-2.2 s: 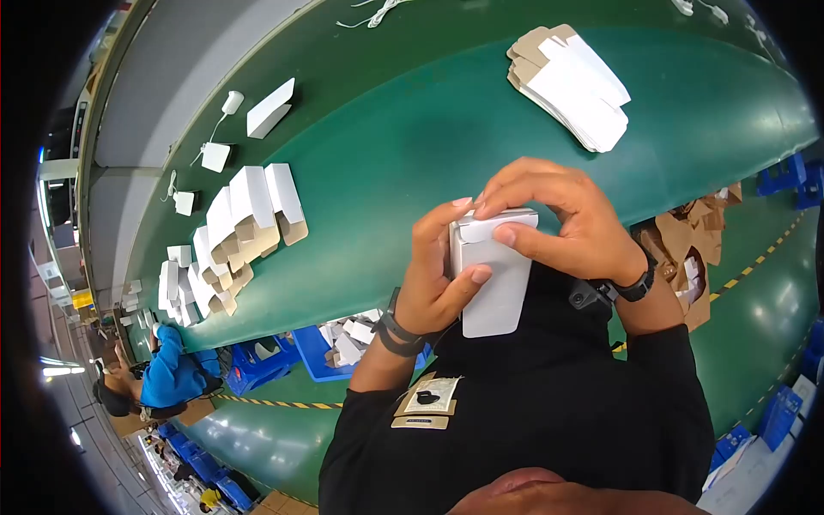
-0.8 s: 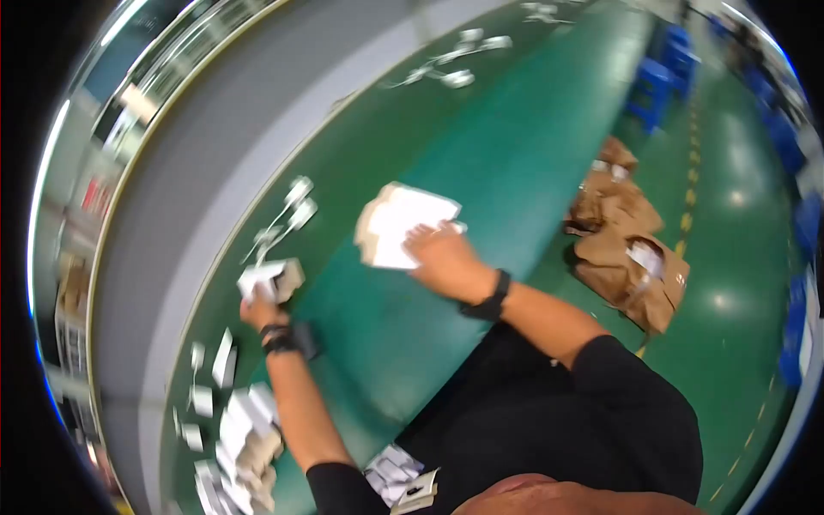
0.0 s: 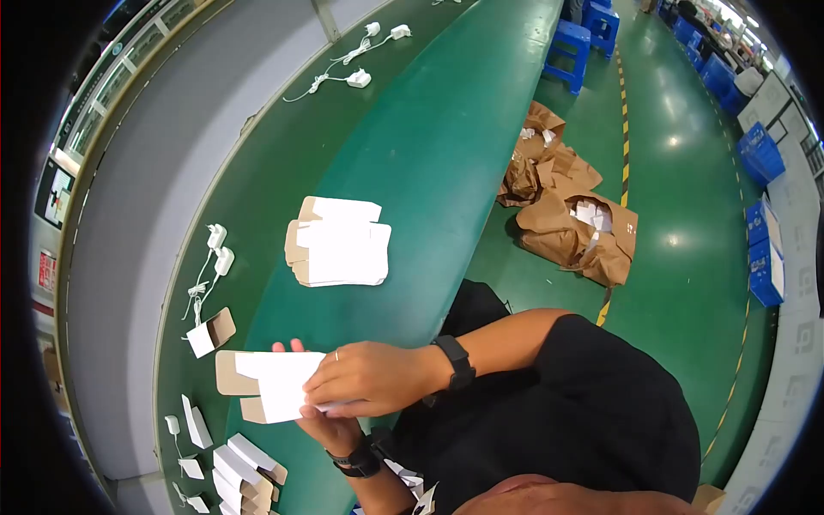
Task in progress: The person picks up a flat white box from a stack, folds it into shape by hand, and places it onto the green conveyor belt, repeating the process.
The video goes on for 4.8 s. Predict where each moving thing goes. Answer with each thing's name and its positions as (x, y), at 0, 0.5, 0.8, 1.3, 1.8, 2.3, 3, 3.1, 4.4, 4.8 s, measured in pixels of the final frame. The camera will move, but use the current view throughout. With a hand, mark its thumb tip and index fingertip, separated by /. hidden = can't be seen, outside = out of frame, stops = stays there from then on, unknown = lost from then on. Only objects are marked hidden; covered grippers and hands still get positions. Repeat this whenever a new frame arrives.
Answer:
white cardboard box: (277, 385) (345, 393) (325, 395) (359, 400) (371, 391) (383, 378) (386, 353) (387, 348) (340, 368) (222, 319)
white cardboard box: hidden hidden hidden hidden hidden hidden hidden hidden (308, 264) (328, 241)
left hand: (297, 409)/(276, 355) (343, 429)/(306, 376) (312, 432)/(262, 398) (325, 411)/(312, 367) (341, 406)/(299, 370) (363, 388)/(313, 357) (357, 356)/(320, 330) (357, 343)/(326, 319) (308, 374)/(294, 345) (214, 307)/(195, 321)
right hand: (332, 413)/(315, 400) (368, 389)/(355, 375) (340, 388)/(309, 360) (355, 382)/(332, 373) (355, 372)/(341, 370) (359, 346)/(349, 344) (373, 308)/(362, 312) (370, 300)/(361, 304) (331, 322)/(314, 304) (364, 258)/(349, 237)

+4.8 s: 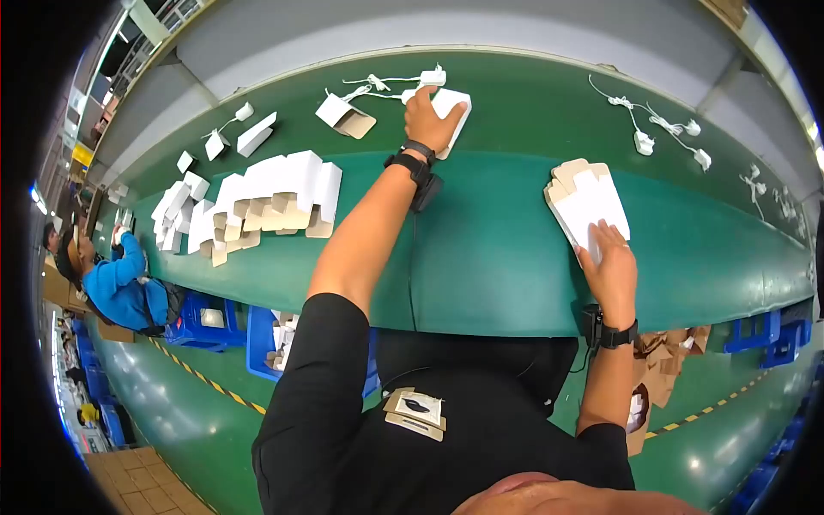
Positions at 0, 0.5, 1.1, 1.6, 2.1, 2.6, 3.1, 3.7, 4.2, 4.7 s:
white cardboard box: (448, 118) (409, 126) stops
white cardboard box: (591, 209) (552, 191) (469, 310) (461, 300) (453, 303) (463, 311) (463, 299) (347, 182) (332, 194) (332, 194)
white cardboard box: hidden hidden hidden hidden hidden hidden (564, 205) (575, 205) (575, 190) (516, 263)
left hand: (458, 106)/(430, 89) (490, 244)/(488, 213) (467, 341)/(496, 257) (465, 311)/(476, 232) (452, 275)/(457, 233) (457, 305)/(464, 253) (450, 278)/(456, 239) (358, 197)/(351, 167) (475, 258)/(458, 201) (474, 286)/(504, 235)
right hand: (585, 248)/(596, 226) (586, 234)/(589, 218) (510, 294)/(520, 272) (503, 297)/(516, 258) (480, 277)/(480, 256) (492, 283)/(482, 267) (493, 280)/(486, 248) (577, 243)/(588, 212) (607, 223)/(605, 206) (543, 265)/(547, 251)

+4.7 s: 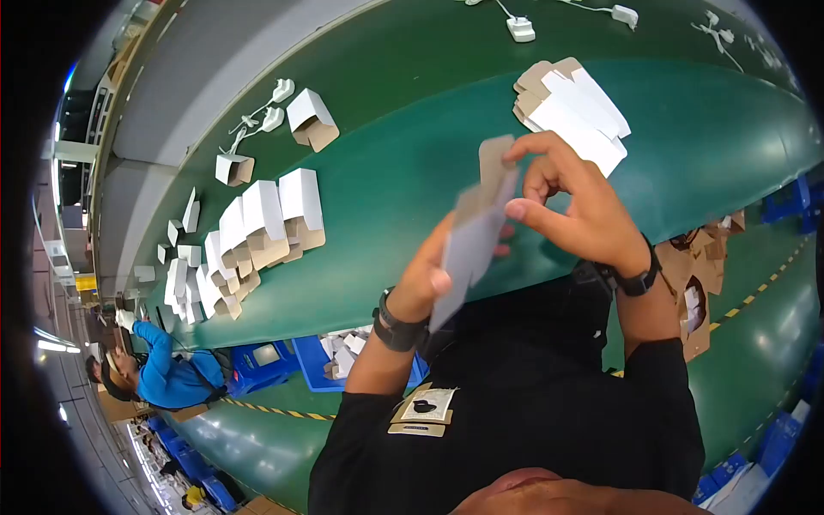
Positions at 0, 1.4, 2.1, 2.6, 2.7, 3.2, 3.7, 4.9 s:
white cardboard box: (472, 234) (457, 287) (453, 294) (314, 290) (207, 298) (207, 290) stops
white cardboard box: hidden hidden hidden (462, 150) (462, 150) (541, 118) (327, 209) (399, 324)
left hand: (445, 268)/(474, 184) (457, 292)/(439, 223) (433, 277)/(431, 228) (293, 302)/(283, 264) (212, 294)/(197, 287) (195, 275)/(188, 275) (399, 238)/(380, 166) (425, 257)/(421, 198)
right hand: (523, 210)/(526, 190) (474, 255)/(459, 240) (464, 256)/(444, 236) (404, 238)/(385, 198) (492, 149)/(488, 100) (582, 145)/(586, 118) (445, 229)/(439, 207) (477, 245)/(469, 220)

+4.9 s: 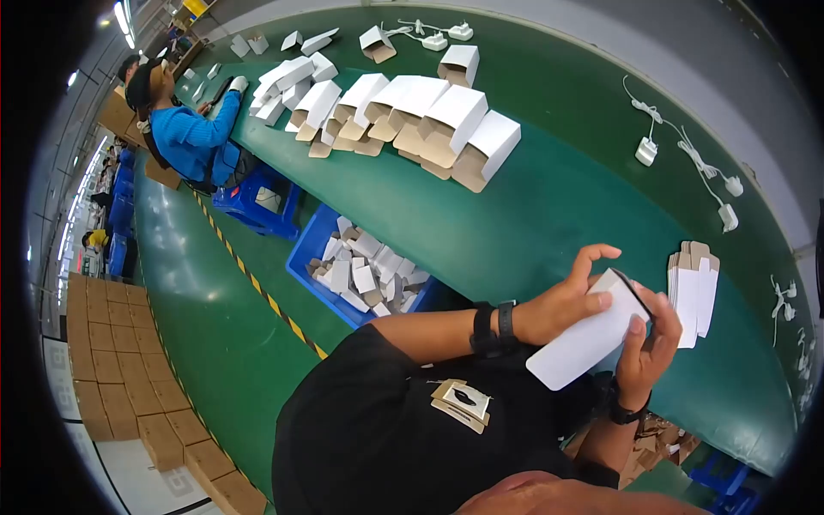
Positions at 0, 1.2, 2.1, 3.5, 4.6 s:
white cardboard box: (590, 330) (587, 329) (328, 87) stops
white cardboard box: hidden (708, 295) (694, 279) (599, 363) (620, 326)
left hand: (610, 298)/(618, 255) (588, 297)/(603, 269) (328, 77)/(314, 61) (601, 385)/(643, 308) (610, 314)/(611, 265)
right hand: (640, 321)/(638, 300) (613, 319)/(612, 297) (681, 310)/(698, 294) (661, 339)/(682, 300) (611, 341)/(630, 306)

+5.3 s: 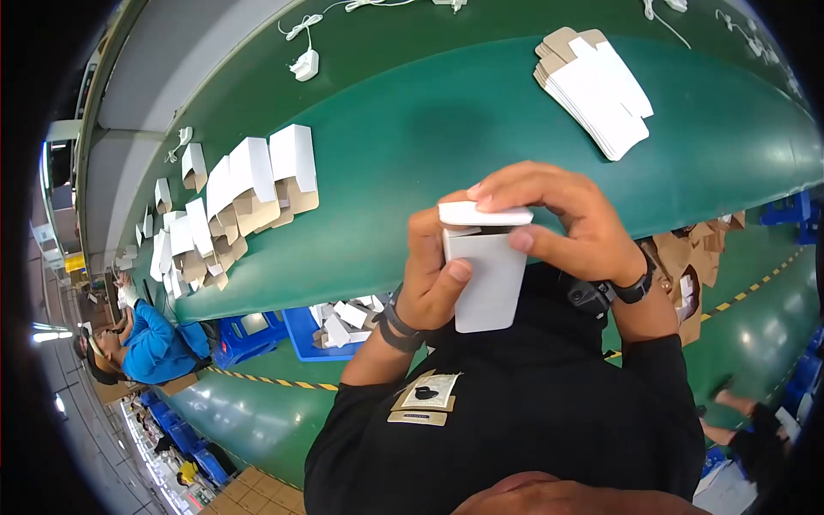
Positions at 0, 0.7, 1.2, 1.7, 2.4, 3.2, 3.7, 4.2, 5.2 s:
white cardboard box: (487, 265) (501, 273) (507, 278) (479, 273) (188, 194) (204, 197) stops
white cardboard box: hidden hidden hidden (549, 95) (585, 79) (402, 128) (494, 219) (504, 240) (480, 275)
left hand: (475, 277)/(437, 196) (501, 279)/(463, 196) (499, 270)/(478, 201) (464, 243)/(456, 192) (198, 190)/(161, 185) (442, 185)/(386, 103) (491, 239)/(476, 160) (485, 224)/(475, 162) (473, 262)/(465, 201)
right hand: (514, 243)/(494, 211) (517, 230)/(505, 218) (522, 226)/(515, 217) (499, 232)/(487, 204) (597, 121)/(599, 85) (474, 202)/(460, 166) (539, 229)/(539, 198) (530, 209)/(514, 188) (513, 239)/(503, 227)

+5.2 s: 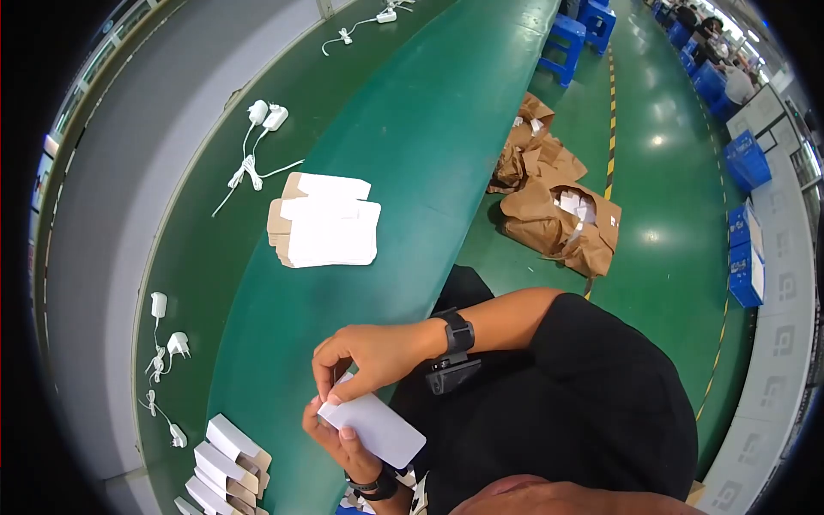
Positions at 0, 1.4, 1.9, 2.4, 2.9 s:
white cardboard box: (371, 422) (375, 394) (341, 339) (182, 328) (182, 328)
white cardboard box: (326, 221) (326, 221) (326, 221) (324, 205) (279, 376)
left hand: (343, 430)/(317, 395) (331, 410)/(304, 380) (293, 380)/(298, 341) (236, 372)/(250, 346) (284, 419)/(254, 354)
right hand: (339, 405)/(334, 400) (332, 371)/(327, 367) (313, 309)/(292, 290) (355, 237)/(348, 223) (375, 406)/(354, 389)

